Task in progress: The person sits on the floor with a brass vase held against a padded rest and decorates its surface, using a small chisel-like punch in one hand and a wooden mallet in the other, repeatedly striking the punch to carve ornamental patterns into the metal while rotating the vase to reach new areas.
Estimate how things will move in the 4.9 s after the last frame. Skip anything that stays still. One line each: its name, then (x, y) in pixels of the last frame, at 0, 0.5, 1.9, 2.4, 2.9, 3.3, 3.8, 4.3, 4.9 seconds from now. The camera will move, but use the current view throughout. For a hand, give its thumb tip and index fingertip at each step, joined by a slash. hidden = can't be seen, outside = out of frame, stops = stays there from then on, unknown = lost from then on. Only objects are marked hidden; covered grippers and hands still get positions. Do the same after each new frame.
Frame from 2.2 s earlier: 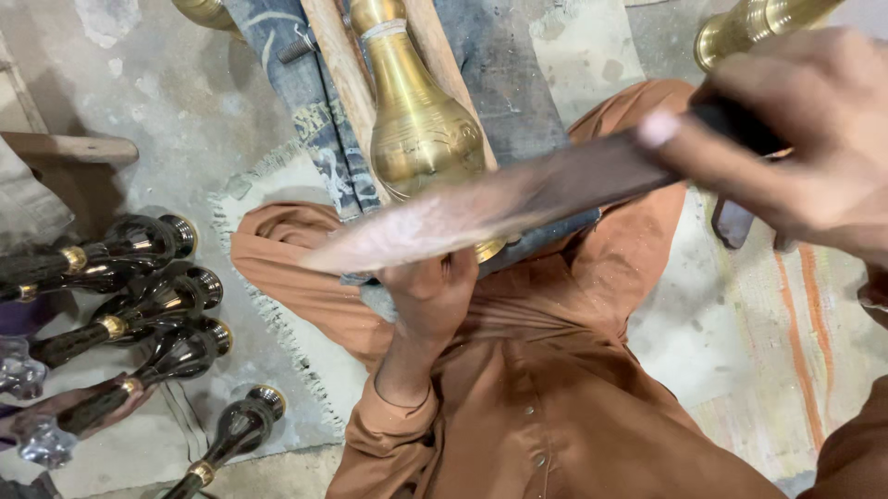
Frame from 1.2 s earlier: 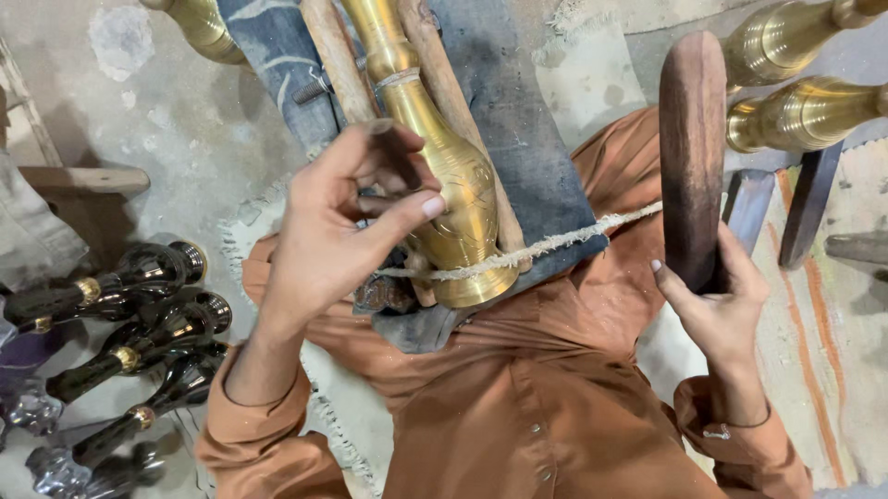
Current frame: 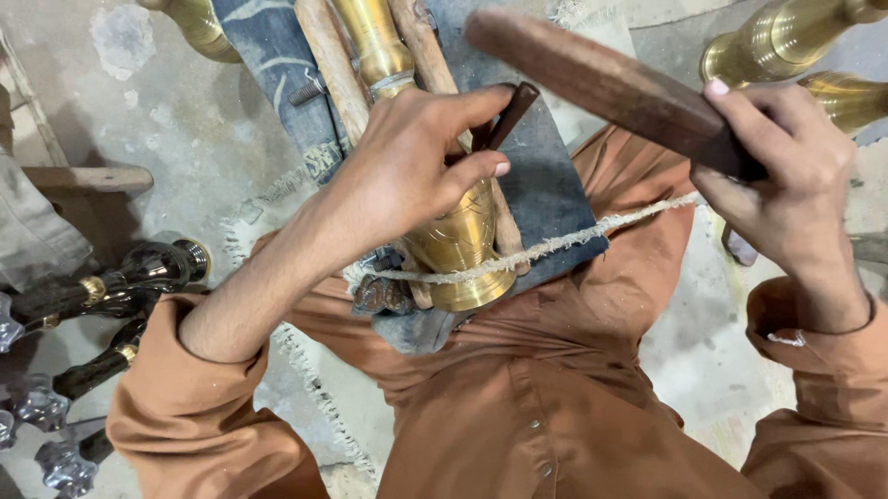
dark wooden mallet stick: (624, 94) (707, 88) (824, 105) (657, 125) (596, 157) (746, 106) (621, 171) (799, 104) (580, 180)
small dark metal chisel punch: (506, 121) (510, 138) (511, 152) (512, 159) (513, 174) (513, 175) (513, 189) (509, 187) (510, 199)
left hand: (506, 163)/(509, 97) (508, 175)/(515, 112) (502, 187)/(516, 121) (504, 196)/(517, 138) (499, 205)/(515, 154) (498, 208)/(521, 152) (497, 215)/(521, 163) (497, 219)/(519, 159) (492, 225)/(517, 177)
right hand: (695, 156)/(726, 87) (701, 169)/(743, 103) (717, 182)/(791, 132) (683, 190)/(760, 135) (676, 196)/(755, 143) (682, 194)/(775, 130) (662, 204)/(743, 152) (694, 210)/(783, 163) (644, 218)/(730, 167)

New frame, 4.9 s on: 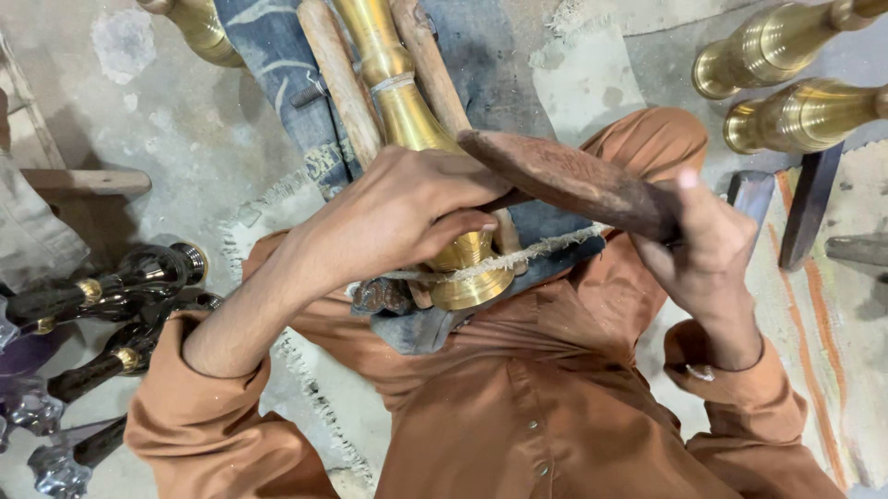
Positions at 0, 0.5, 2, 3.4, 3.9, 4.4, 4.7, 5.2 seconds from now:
dark wooden mallet stick: (576, 183) (555, 191) (678, 114) (654, 92) (608, 139) (750, 97) (566, 167) (587, 182)
small dark metal chisel punch: (508, 200) hidden (499, 150) (506, 170) (505, 176) (507, 189) (507, 196) (504, 207)
left hand: (490, 225)/(515, 178) (482, 231)/(508, 200) (497, 183)/(506, 120) (499, 200)/(511, 143) (497, 205)/(509, 151) (495, 218)/(513, 176) (491, 223)/(518, 175) (486, 232)/(517, 188)
right hand: (640, 220)/(722, 169) (623, 219)/(697, 175) (688, 196)/(761, 143) (645, 194)/(699, 126) (635, 192)/(694, 124) (632, 203)/(682, 133) (629, 203)/(705, 131) (621, 205)/(664, 172)

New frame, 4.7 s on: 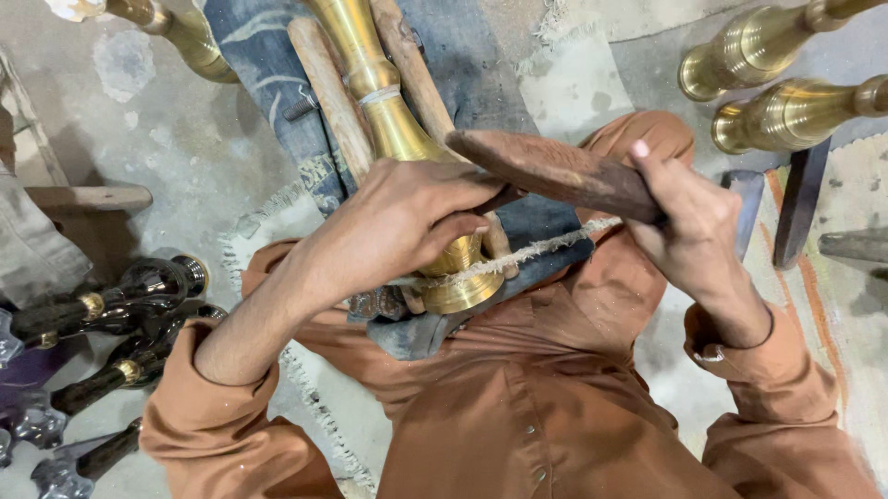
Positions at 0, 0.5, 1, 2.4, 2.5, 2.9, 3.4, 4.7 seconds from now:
dark wooden mallet stick: (558, 172) (578, 186) (560, 197) (652, 197) (642, 195) (685, 156) (734, 148) (774, 195)
small dark metal chisel punch: (497, 201) (494, 213) (496, 220) (529, 170) (530, 172) (535, 177) (539, 186) (534, 215)
left hand: (482, 228)/(507, 181) (478, 237)/(507, 193) (477, 240)/(502, 209) (513, 208)/(558, 162) (512, 211)/(560, 163) (516, 215)/(565, 170) (512, 225)/(564, 188) (498, 245)/(553, 212)
right hand: (621, 205)/(691, 133) (613, 207)/(653, 174) (616, 220)/(685, 157) (617, 264)/(653, 229) (619, 258)/(664, 214) (616, 247)/(689, 194) (601, 253)/(658, 201) (611, 249)/(676, 223)

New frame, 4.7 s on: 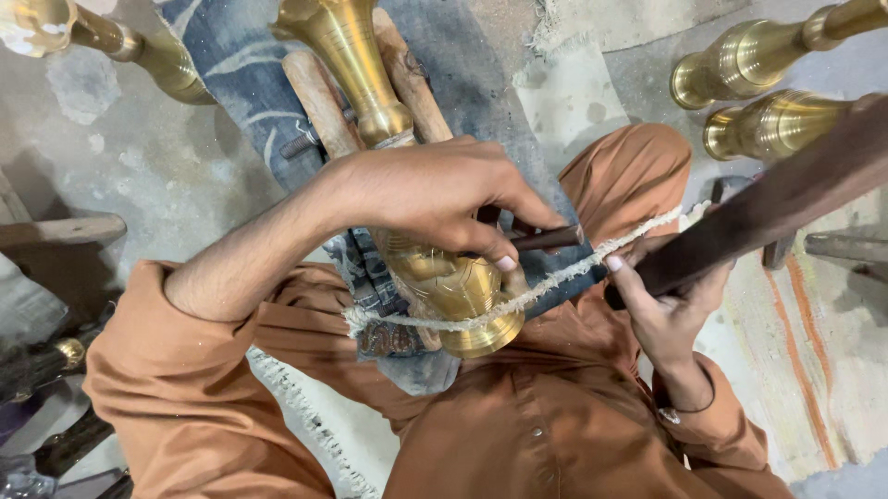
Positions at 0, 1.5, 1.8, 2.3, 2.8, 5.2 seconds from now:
dark wooden mallet stick: (770, 205) (692, 217) (675, 208) (773, 149) (576, 137) (468, 50)
small dark metal chisel punch: (544, 240) (532, 210) (526, 215) (522, 212) (487, 180) (406, 192)
left hand: (509, 272)/(563, 236) (506, 255)/(564, 178) (495, 253)/(556, 192) (497, 252)/(541, 189) (479, 219)/(492, 154) (442, 205)/(390, 158)
right hand: (610, 259)/(675, 234) (639, 249)/(701, 218) (666, 240)/(760, 207) (633, 223)/(714, 175) (642, 184)/(663, 99) (619, 71)/(574, 8)

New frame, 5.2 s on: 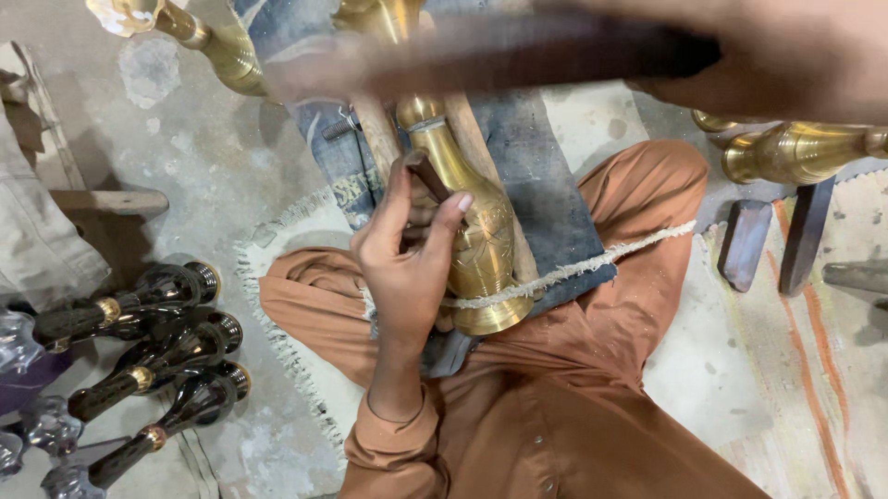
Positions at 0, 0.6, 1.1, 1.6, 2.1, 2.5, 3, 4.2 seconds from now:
dark wooden mallet stick: (499, 58) (627, 139) (688, 166) (667, 176) (680, 180) (772, 209) (766, 216) (718, 158)
small dark metal chisel punch: (431, 182) (506, 159) (538, 190) (548, 206) (548, 213) (546, 226) (541, 235) (516, 179)
left hand: (463, 197)/(420, 150) (505, 203)/(509, 133) (521, 225)/(558, 163) (523, 238)/(573, 184) (520, 242)/(574, 193) (518, 253)/(562, 214) (510, 252)/(563, 224) (514, 221)/(524, 168)
right hand: (640, 84)/(601, 24) (663, 218)/(691, 135) (662, 244)/(724, 194) (628, 253)/(682, 217) (617, 259)/(688, 223) (616, 258)/(686, 217) (629, 259)/(675, 236) (667, 293)/(700, 236)

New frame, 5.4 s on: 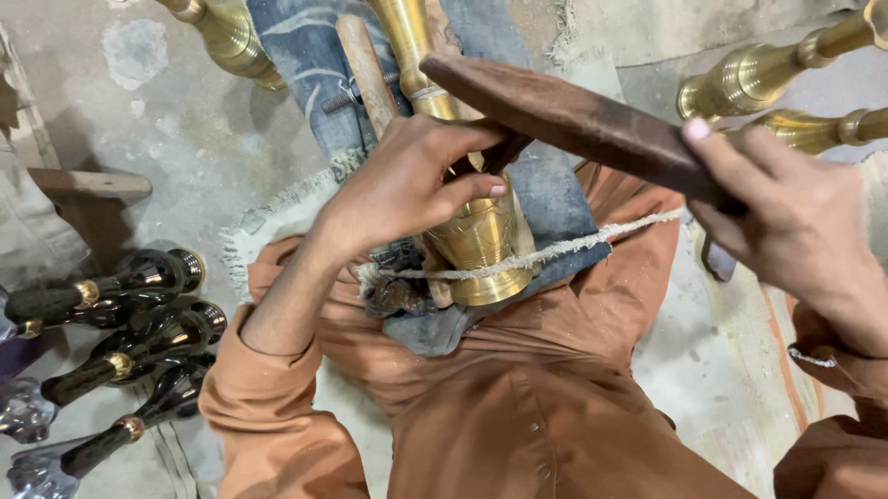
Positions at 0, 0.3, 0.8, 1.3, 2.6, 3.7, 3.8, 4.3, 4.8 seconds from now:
dark wooden mallet stick: (583, 125) (606, 105) (581, 79) (613, 65) (551, 146) (551, 154) (542, 98) (634, 129) (636, 147)
small dark metal chisel punch: (505, 155) (487, 147) (473, 154) (472, 165) (464, 192) (461, 202) (457, 199) (424, 180) (513, 157)
left hand: (506, 188)/(506, 145) (498, 178)/(486, 138) (486, 178)/(470, 139) (484, 188)/(472, 152) (476, 205)/(463, 180) (469, 215)/(456, 202) (470, 218)/(456, 206) (465, 198)/(447, 173) (508, 189)/(532, 116)
right hand: (694, 192)/(745, 93) (696, 168)/(742, 61) (690, 141)/(718, 23) (697, 148)/(720, 36) (715, 160)/(677, 98) (702, 176)/(693, 71) (702, 171)/(704, 63) (713, 214)/(778, 103) (634, 239)/(666, 185)

